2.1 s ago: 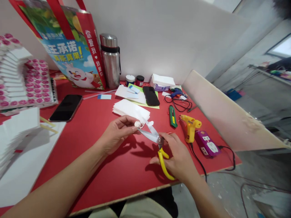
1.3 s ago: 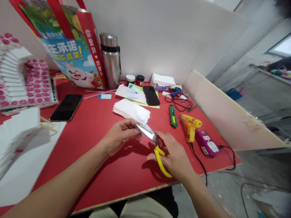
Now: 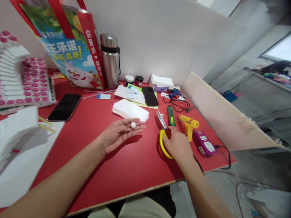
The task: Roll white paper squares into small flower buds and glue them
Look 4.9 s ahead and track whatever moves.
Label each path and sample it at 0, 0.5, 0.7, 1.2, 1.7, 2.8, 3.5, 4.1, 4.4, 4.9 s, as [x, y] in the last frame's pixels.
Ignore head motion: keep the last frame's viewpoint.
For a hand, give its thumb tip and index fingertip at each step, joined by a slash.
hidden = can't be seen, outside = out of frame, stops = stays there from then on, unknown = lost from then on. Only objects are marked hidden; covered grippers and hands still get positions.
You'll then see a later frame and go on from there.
scissors with yellow and red handles: [164, 128] [160, 124] stops
left hand: [133, 130]/[140, 120] [135, 125]/[139, 119] [135, 125]/[138, 119] [135, 126]/[133, 121] [134, 126]/[134, 120] [134, 125]/[134, 120] [137, 125]/[134, 117] [139, 127]/[137, 120] [138, 126]/[137, 125] [138, 123]/[136, 124]
right hand: [164, 133]/[167, 129] [160, 129]/[164, 127] [147, 123]/[147, 118] [135, 128]/[135, 120] [136, 129]/[135, 125] [137, 129]/[134, 124] [142, 123]/[142, 119] [136, 123]/[137, 123] [133, 128]/[137, 127] [134, 125]/[137, 126]

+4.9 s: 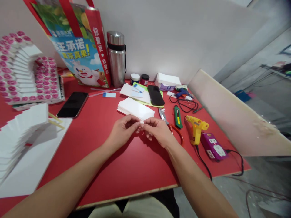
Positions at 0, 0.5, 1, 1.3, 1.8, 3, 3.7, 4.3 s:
small white paper flower bud: [141, 123] [142, 124] [141, 122] [141, 124] [141, 123] [135, 116] [140, 123] [140, 121]
left hand: [143, 123]/[141, 123] [144, 124]/[143, 125] [144, 122]/[143, 122] [144, 125]/[142, 122] [144, 125]/[141, 119] [134, 118]/[134, 115] [141, 124]/[140, 119] [141, 124]/[141, 119]
right hand: [139, 124]/[142, 126] [139, 126]/[142, 125] [142, 123]/[142, 123] [141, 125]/[142, 124] [141, 126]/[141, 121] [151, 121]/[148, 122] [143, 122]/[143, 120] [143, 122]/[141, 118]

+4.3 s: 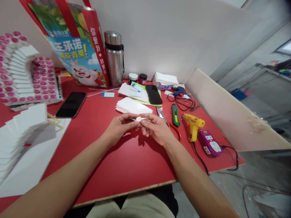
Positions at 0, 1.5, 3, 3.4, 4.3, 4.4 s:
small white paper flower bud: [139, 120] [139, 123] [130, 112] stops
yellow hot glue gun: [194, 124] [194, 124] [159, 118] [155, 117] stops
left hand: [139, 123]/[139, 118] [140, 125]/[140, 123] [130, 114]/[130, 112] [130, 113]/[129, 112] [129, 114]/[129, 113] [128, 114]/[128, 113]
right hand: [141, 121]/[139, 117] [141, 122]/[141, 124] [151, 124]/[150, 130] [150, 122]/[148, 129] [147, 123]/[150, 133] [147, 123]/[151, 132]

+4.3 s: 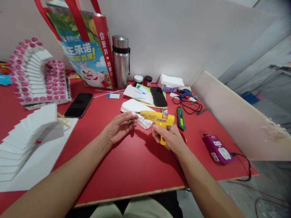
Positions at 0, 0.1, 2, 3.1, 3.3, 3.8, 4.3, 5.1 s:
small white paper flower bud: [134, 114] [134, 114] [133, 115] [138, 119] stops
yellow hot glue gun: [161, 121] [161, 121] [198, 125] stops
left hand: [133, 115]/[134, 114] [132, 115]/[133, 115] [132, 117]/[133, 116] [137, 122]/[140, 119] [138, 122]/[140, 120] stops
right hand: [152, 126]/[155, 135] [152, 125]/[155, 135] [190, 125]/[192, 127] [147, 125]/[137, 116] stops

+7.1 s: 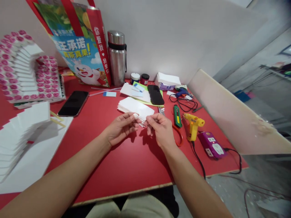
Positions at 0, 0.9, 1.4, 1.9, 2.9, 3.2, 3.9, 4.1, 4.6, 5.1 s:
small white paper flower bud: [136, 116] [138, 120] [139, 122] [138, 121] [134, 117] [138, 121] [133, 113] [111, 102] [108, 107] [109, 108]
left hand: [136, 117]/[137, 116] [141, 123]/[142, 121] [141, 123]/[141, 122] [142, 122]/[138, 121] [134, 113]/[136, 119] [141, 119]/[139, 128] [134, 112]/[132, 117] [115, 104]/[115, 103] [110, 107]/[106, 108] [110, 108]/[107, 108]
right hand: [146, 115]/[148, 120] [139, 121]/[139, 120] [139, 122]/[140, 120] [138, 123]/[141, 117] [147, 115]/[145, 118] [138, 122]/[138, 123] [145, 116]/[145, 114] [160, 109]/[161, 114] [166, 130]/[170, 127] [172, 130]/[175, 122]

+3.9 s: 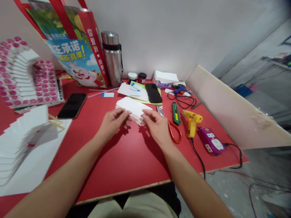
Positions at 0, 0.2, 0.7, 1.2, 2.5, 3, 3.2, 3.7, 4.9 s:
small white paper flower bud: [129, 113] [108, 102] [106, 108] [107, 109] [106, 109] [107, 110] [107, 109] [105, 109] [103, 108]
green utility knife: [176, 113] [176, 113] [176, 113] [177, 112] [176, 111] [169, 104] [168, 103] [167, 100] [167, 100]
white paper sheet: [134, 107] [134, 107] [134, 107] [134, 107] [134, 107] [134, 107] [134, 107] [130, 108] [137, 115]
left hand: [130, 111]/[129, 117] [112, 105]/[112, 103] [108, 108]/[104, 109] [108, 109]/[105, 109] [109, 110]/[106, 108] [111, 111]/[106, 107] [113, 113]/[107, 108] [109, 108]/[106, 105] [128, 110]/[129, 113]
right hand: [142, 115]/[142, 113] [157, 108]/[158, 112] [165, 128]/[169, 124] [171, 128]/[174, 120] [180, 119]/[186, 117] [173, 111]/[175, 107] [172, 108]/[173, 105] [141, 113]/[141, 113] [148, 112]/[150, 115]

